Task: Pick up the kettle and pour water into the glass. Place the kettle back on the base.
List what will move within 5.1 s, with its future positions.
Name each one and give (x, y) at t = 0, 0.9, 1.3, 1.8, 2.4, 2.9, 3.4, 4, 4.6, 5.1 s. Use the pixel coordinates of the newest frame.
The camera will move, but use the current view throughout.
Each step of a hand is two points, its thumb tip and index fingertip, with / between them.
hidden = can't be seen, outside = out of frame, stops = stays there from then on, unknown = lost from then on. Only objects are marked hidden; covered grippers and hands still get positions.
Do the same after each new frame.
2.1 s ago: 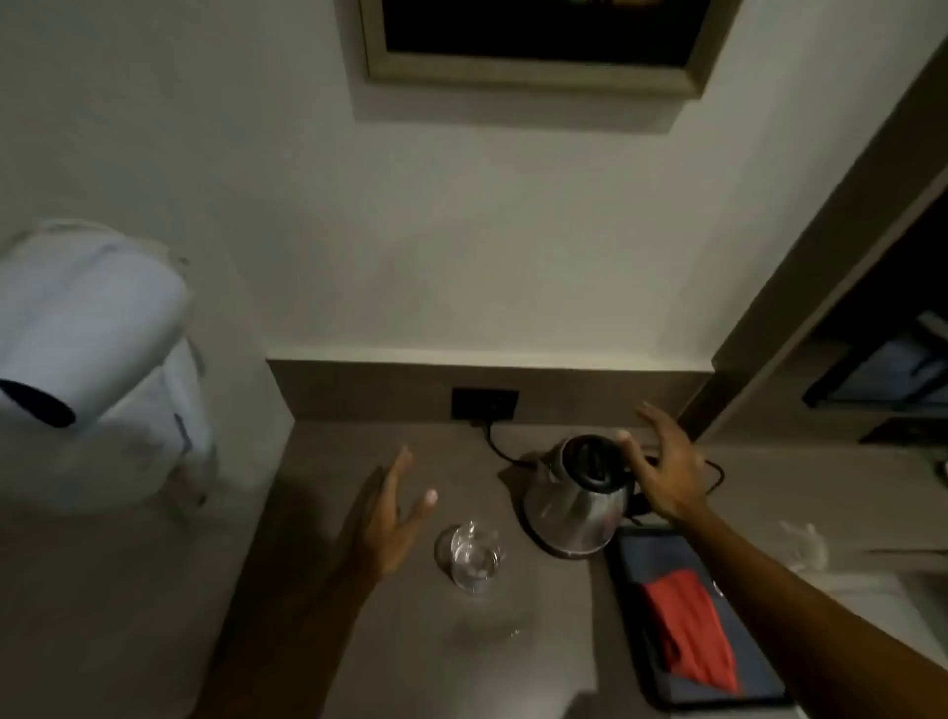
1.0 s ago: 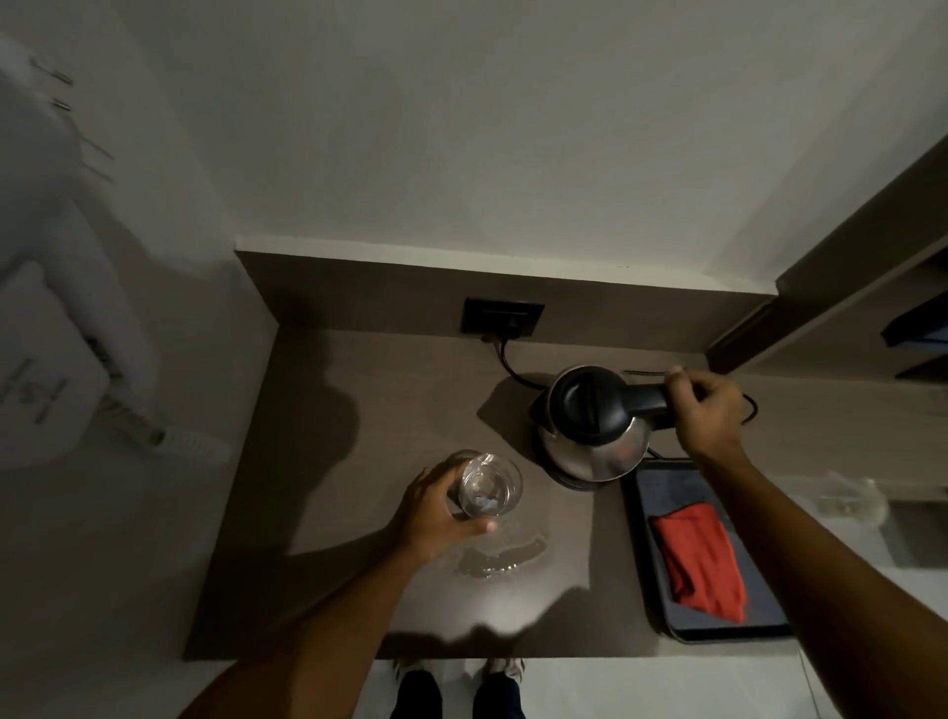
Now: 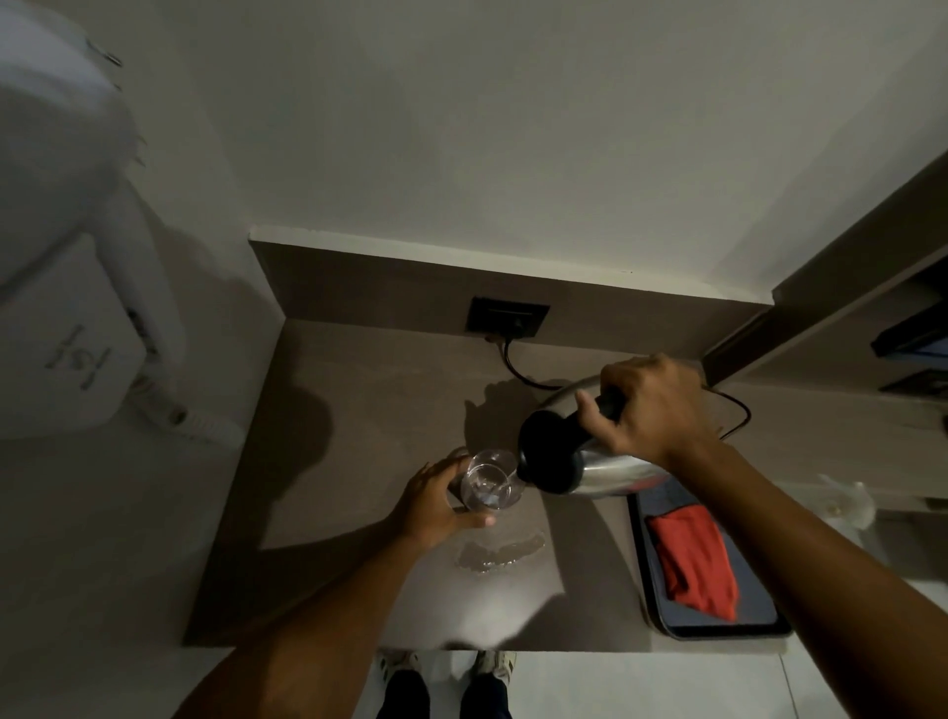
steel electric kettle with black lid and handle: (595, 443) (605, 443) (612, 439) (626, 430) (638, 425) (633, 427) (603, 447) (592, 427) (597, 426) (614, 423)
right hand: (582, 385)/(618, 410) (556, 371)/(613, 394) (552, 367)/(613, 390) (561, 352)/(627, 373) (568, 341)/(636, 364) (558, 342)/(627, 363) (570, 357)/(621, 389) (670, 374)/(656, 406) (692, 389)/(674, 406) (710, 393)/(688, 401)

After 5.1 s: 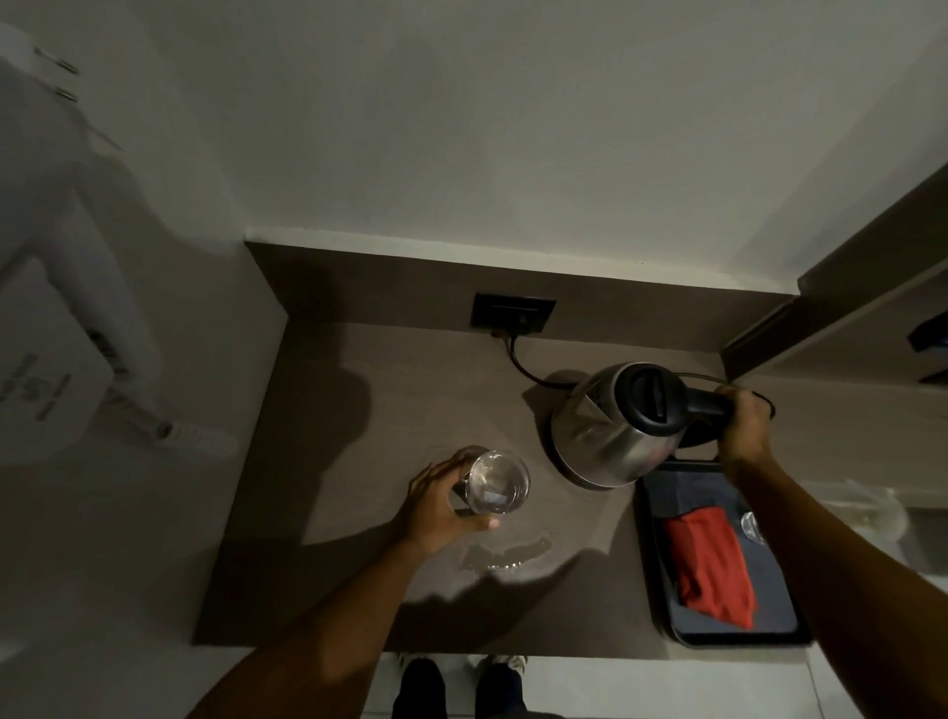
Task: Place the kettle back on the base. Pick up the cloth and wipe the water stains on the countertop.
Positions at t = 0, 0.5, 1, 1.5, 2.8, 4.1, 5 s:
red cloth: (711, 565) (711, 565) (705, 550) (632, 524) (475, 562) (543, 559) (494, 554)
left hand: (501, 524)/(475, 460) (500, 525)/(479, 458) (501, 528)/(483, 459) (439, 509)/(414, 448) (403, 533)/(392, 470) (383, 537)/(390, 475) (387, 537)/(390, 473)
right hand: (726, 392)/(702, 401) (743, 400)/(714, 405) (669, 558)/(694, 518) (617, 549)/(629, 500) (447, 599)/(467, 545) (554, 608)/(524, 564) (469, 596)/(488, 554)

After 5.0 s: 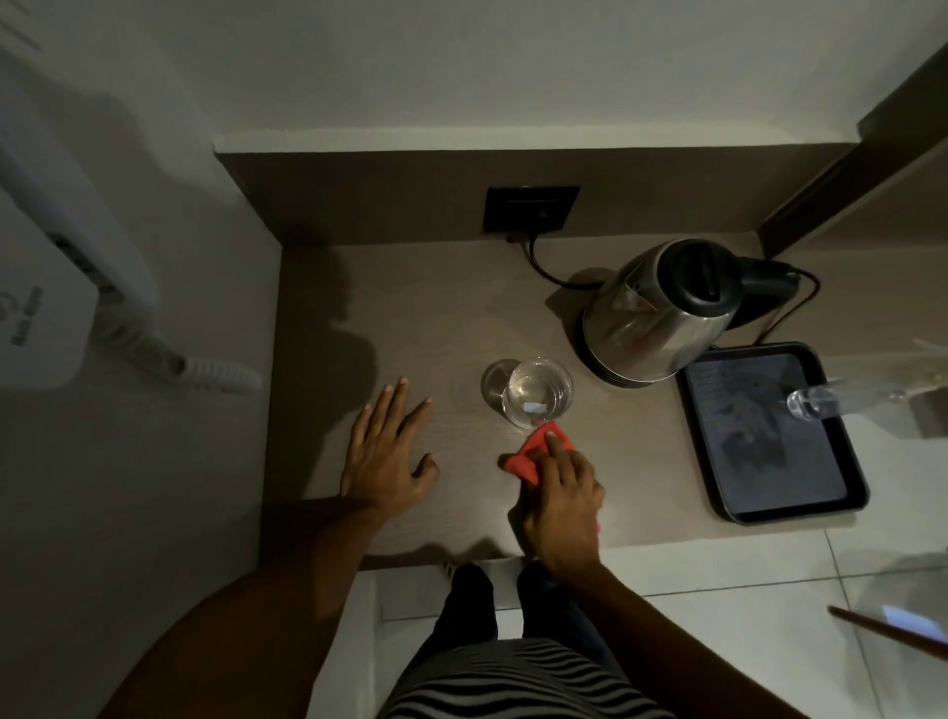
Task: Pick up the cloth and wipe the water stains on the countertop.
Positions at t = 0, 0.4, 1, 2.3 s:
red cloth: (542, 461) (463, 445) (523, 485) (757, 435)
left hand: (430, 459)/(422, 397) (436, 457)/(423, 397) (429, 454)/(422, 397) (454, 455)/(427, 397)
right hand: (521, 504)/(534, 463) (458, 491)/(455, 445) (550, 539)/(510, 496) (710, 441)/(756, 407)

